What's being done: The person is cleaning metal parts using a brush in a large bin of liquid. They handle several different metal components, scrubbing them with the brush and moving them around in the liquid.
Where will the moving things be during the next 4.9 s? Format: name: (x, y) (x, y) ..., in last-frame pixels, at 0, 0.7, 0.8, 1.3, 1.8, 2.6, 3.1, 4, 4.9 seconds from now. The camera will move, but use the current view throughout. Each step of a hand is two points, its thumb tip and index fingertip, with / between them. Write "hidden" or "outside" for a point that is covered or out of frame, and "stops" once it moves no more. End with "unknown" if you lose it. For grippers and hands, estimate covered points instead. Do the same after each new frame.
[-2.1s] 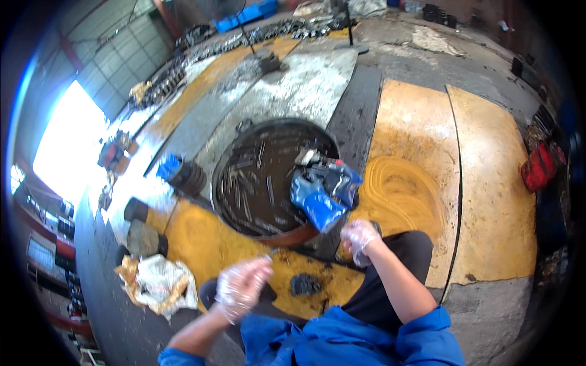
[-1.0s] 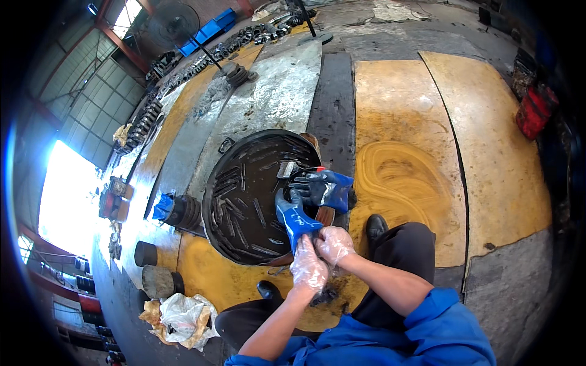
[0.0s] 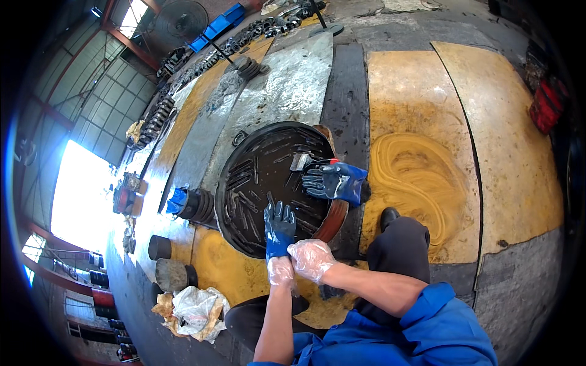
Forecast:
left hand: (286, 238)/(283, 229) (287, 204)/(296, 193) (275, 197)/(285, 184) (228, 197)/(233, 182) (232, 205)/(232, 185) (231, 210)/(234, 194) (248, 205)/(255, 192) (269, 195)/(282, 191) (252, 206)/(253, 200)
right hand: (294, 258)/(297, 257) (289, 267)/(289, 266) (289, 261)/(289, 260) (376, 180)/(374, 179) (370, 183)/(369, 181) (373, 175)/(373, 177) (385, 162)/(383, 168) (329, 175)/(320, 171) (285, 226)/(279, 222)

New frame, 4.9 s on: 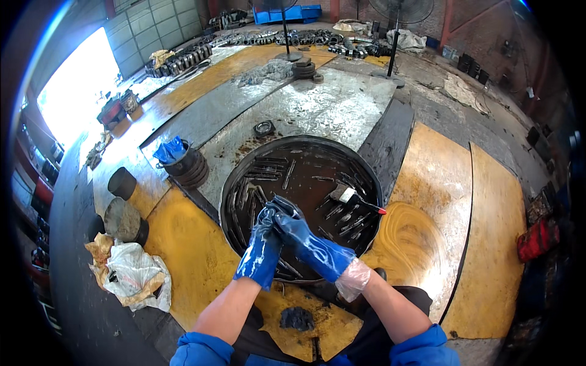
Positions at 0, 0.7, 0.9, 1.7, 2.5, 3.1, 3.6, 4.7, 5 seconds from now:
paintbrush with red-tipped black handle: (353, 198) (353, 198) (353, 198) (353, 198) (357, 204) (331, 223) (324, 223) (309, 222) (312, 224)
left hand: (268, 209)/(272, 204) (287, 216)/(296, 208) (283, 216)/(298, 206) (342, 220)/(343, 208) (353, 207)/(359, 198) (323, 227)/(326, 221) (303, 237)/(298, 224) (288, 237)/(281, 231) (290, 234)/(283, 232)
right hand: (316, 255)/(307, 246) (310, 223)/(295, 216) (310, 232)/(296, 224) (359, 205)/(342, 204) (414, 179)/(408, 173) (329, 225)/(334, 213) (330, 213)/(327, 214) (318, 212)/(311, 216) (319, 212)/(311, 218)

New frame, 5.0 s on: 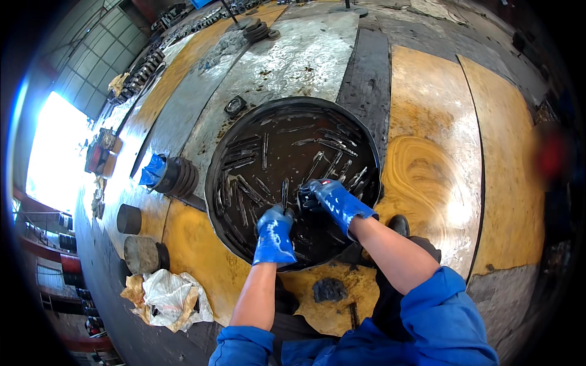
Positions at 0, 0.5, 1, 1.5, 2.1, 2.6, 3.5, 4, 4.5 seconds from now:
paintbrush with red-tipped black handle: (309, 195) (312, 195) (297, 196) (292, 198) (295, 192) (292, 178) (291, 194) (298, 192) (298, 187)
square metal flange with round collar: (286, 196) (289, 194) (277, 192) stops
left hand: (291, 211)/(284, 210) (293, 209)/(288, 207) (267, 202)/(263, 201) (266, 207)/(262, 205) (267, 203)/(266, 201) (261, 204)/(260, 203) (259, 205)/(259, 206) stops
right hand: (311, 181)/(306, 190) (308, 183)/(304, 189) (298, 199)/(296, 194) (299, 203)/(294, 196) (303, 179)/(296, 178) (311, 167)/(301, 165) (306, 176)/(296, 178) (302, 187)/(298, 185) (310, 202)/(295, 194)

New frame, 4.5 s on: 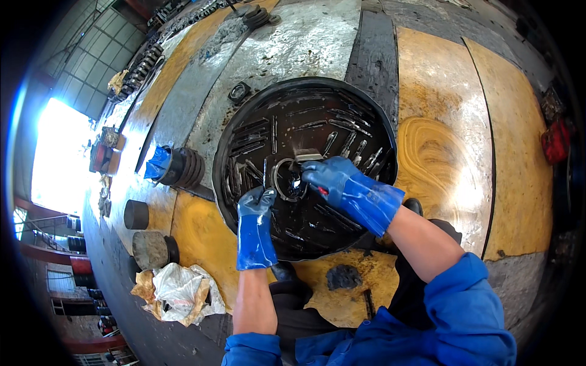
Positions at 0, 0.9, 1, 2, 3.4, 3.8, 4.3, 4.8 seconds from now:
paintbrush with red-tipped black handle: (310, 172) (316, 160) (318, 160) (302, 179) (301, 176) (279, 149) (271, 157) (280, 177)
square metal flange with round collar: (285, 179) (262, 174) (263, 173) (267, 167) (264, 170) (257, 172) (252, 178) (248, 181)
left hand: (273, 191)/(273, 194) (245, 191)/(252, 190) (246, 190)/(252, 188) (267, 195)/(250, 176) (262, 203)/(241, 192) (268, 195)/(248, 184) (253, 201)/(241, 190) (250, 199)/(239, 189)
right hand: (323, 188)/(307, 180) (319, 158)/(316, 155) (321, 157)/(317, 153) (308, 170)/(301, 168) (303, 162)/(302, 164) (269, 125)/(270, 134) (263, 136)/(264, 145) (272, 163)/(280, 164)

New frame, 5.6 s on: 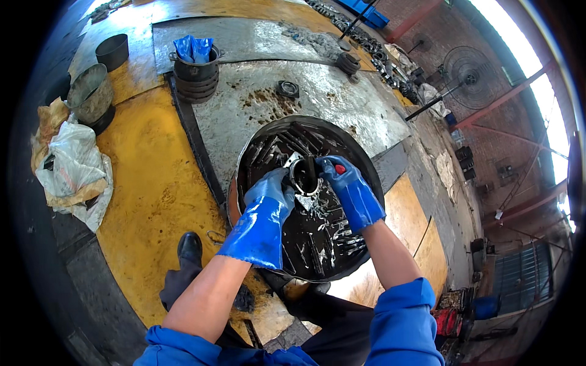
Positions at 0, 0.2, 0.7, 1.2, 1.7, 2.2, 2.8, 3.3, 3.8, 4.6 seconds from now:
paintbrush with red-tipped black handle: (319, 170) (325, 175) (309, 168) (314, 174) (322, 169) (323, 167) (320, 182) (328, 181) (318, 188) (327, 181)
square metal flange with round collar: (303, 178) (300, 179) (300, 179) (300, 181) (302, 181) (303, 183) (305, 185) (306, 188) (303, 192) (302, 194)
right hand: (327, 165)/(323, 162) (328, 167)/(325, 165) (325, 157)/(316, 158) (324, 162)/(318, 163) (330, 160)/(326, 161) (325, 156)/(320, 161) (338, 164)/(329, 169) (336, 165)/(329, 171) (325, 176)/(321, 177) (343, 174)/(337, 171)

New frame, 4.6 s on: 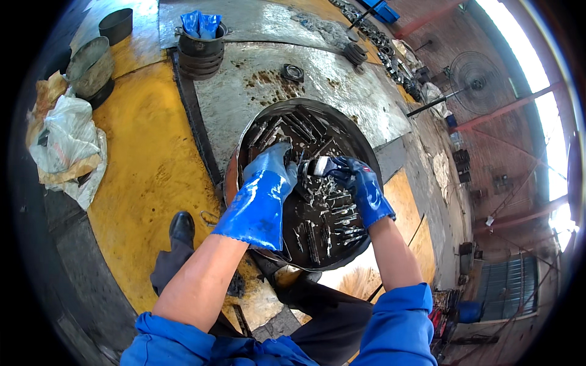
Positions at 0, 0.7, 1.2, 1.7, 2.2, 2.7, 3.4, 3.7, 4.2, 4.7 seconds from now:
paintbrush with red-tipped black handle: (331, 167) (325, 185) (336, 211) (361, 209) (350, 208) (323, 190) (317, 205) (313, 207) (323, 193) (333, 187)
square metal flange with round collar: (307, 178) (311, 174) (299, 173) (308, 169) (275, 185) (288, 196) (292, 200) (288, 204) (303, 195) (308, 190)
left hand: (294, 164)/(287, 144) (297, 191)/(298, 170) (290, 185)/(295, 175) (299, 180)/(294, 170) (256, 181)/(254, 183) (290, 189)/(287, 189) (301, 188)/(288, 193) (298, 186)/(286, 193) (301, 199)/(298, 185) (304, 191)/(295, 180)
right hand: (347, 161)/(341, 157) (330, 192)/(325, 184) (342, 212)/(340, 205) (365, 208)/(362, 203) (353, 209)/(350, 199) (333, 189)/(325, 185) (328, 202)/(320, 199) (319, 202)/(312, 199) (335, 188)/(327, 184) (348, 188)/(343, 183)

